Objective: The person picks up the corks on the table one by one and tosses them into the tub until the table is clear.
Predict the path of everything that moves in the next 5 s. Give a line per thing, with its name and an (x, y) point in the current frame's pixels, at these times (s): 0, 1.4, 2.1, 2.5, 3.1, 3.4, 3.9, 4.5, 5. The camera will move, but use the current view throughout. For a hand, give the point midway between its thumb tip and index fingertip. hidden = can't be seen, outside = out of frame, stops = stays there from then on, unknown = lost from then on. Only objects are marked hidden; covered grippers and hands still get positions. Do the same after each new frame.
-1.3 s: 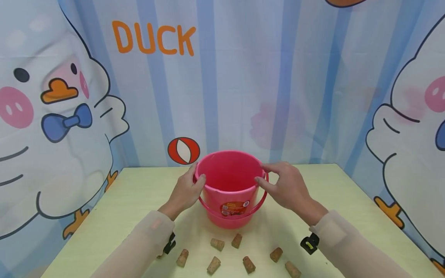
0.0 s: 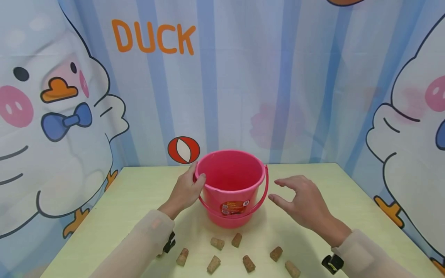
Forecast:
right hand: (268, 186) (271, 207) (270, 218) (270, 222) (268, 230) (266, 234) (266, 239) (267, 244) (267, 246)

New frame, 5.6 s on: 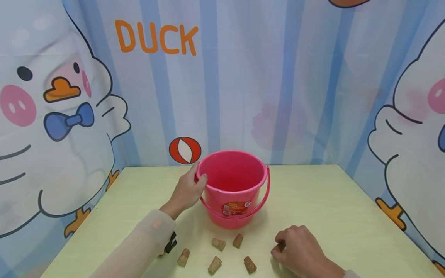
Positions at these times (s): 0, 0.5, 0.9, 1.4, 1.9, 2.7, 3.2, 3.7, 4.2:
dark brown cork: (280, 247) (280, 238) (279, 231) (278, 223) (276, 214) (274, 197) (269, 187) (265, 181) (259, 178)
right hand: (269, 241) (270, 232) (268, 225) (268, 216) (267, 208) (264, 193) (261, 183) (257, 180) (252, 176)

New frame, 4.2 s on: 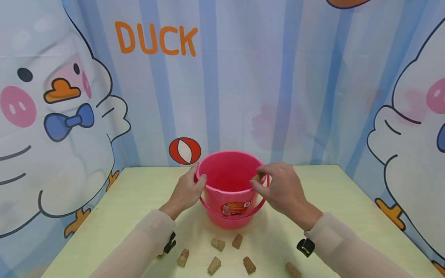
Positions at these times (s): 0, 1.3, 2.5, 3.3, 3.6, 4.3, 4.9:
right hand: (251, 177) (242, 176) (251, 177) (257, 182) (259, 185) (267, 193) (271, 203)

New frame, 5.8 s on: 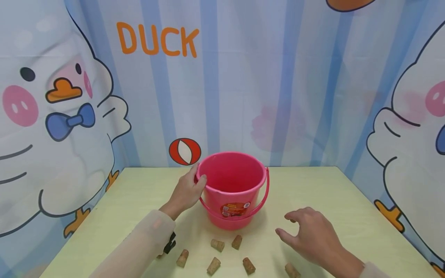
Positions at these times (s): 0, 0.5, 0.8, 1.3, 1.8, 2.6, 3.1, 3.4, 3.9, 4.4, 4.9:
light tan cork: (293, 271) (293, 271) (293, 271) (293, 271) (293, 271) (293, 271) (293, 271) (290, 267) (290, 267) (289, 264) (286, 257)
right hand: (276, 220) (277, 226) (278, 229) (279, 236) (281, 245) (284, 256) (285, 259) (287, 261) (287, 261) (285, 258) (282, 250)

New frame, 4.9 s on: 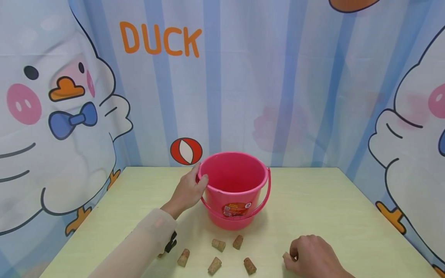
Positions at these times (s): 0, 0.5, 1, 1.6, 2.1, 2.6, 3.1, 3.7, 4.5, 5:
light tan cork: (288, 257) (284, 249) (281, 239) (279, 227) (276, 217) (274, 207) (271, 197) (268, 186) (263, 178) (260, 173)
right hand: (283, 251) (279, 243) (275, 235) (272, 222) (270, 212) (267, 204) (265, 194) (262, 184) (259, 178) (255, 174)

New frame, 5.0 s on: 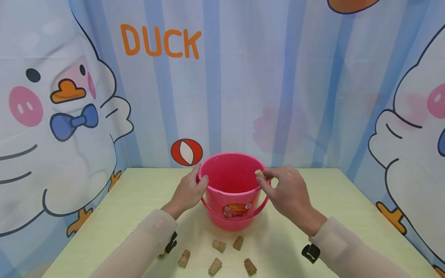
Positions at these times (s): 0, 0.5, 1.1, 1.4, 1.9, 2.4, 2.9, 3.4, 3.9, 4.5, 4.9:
light tan cork: (259, 174) (256, 171) (253, 173) (251, 174) (250, 177) hidden hidden hidden hidden hidden hidden
right hand: (255, 174) (252, 172) (248, 172) (247, 174) (246, 177) (247, 177) (249, 177) (251, 182) (253, 186) (254, 190) (255, 195)

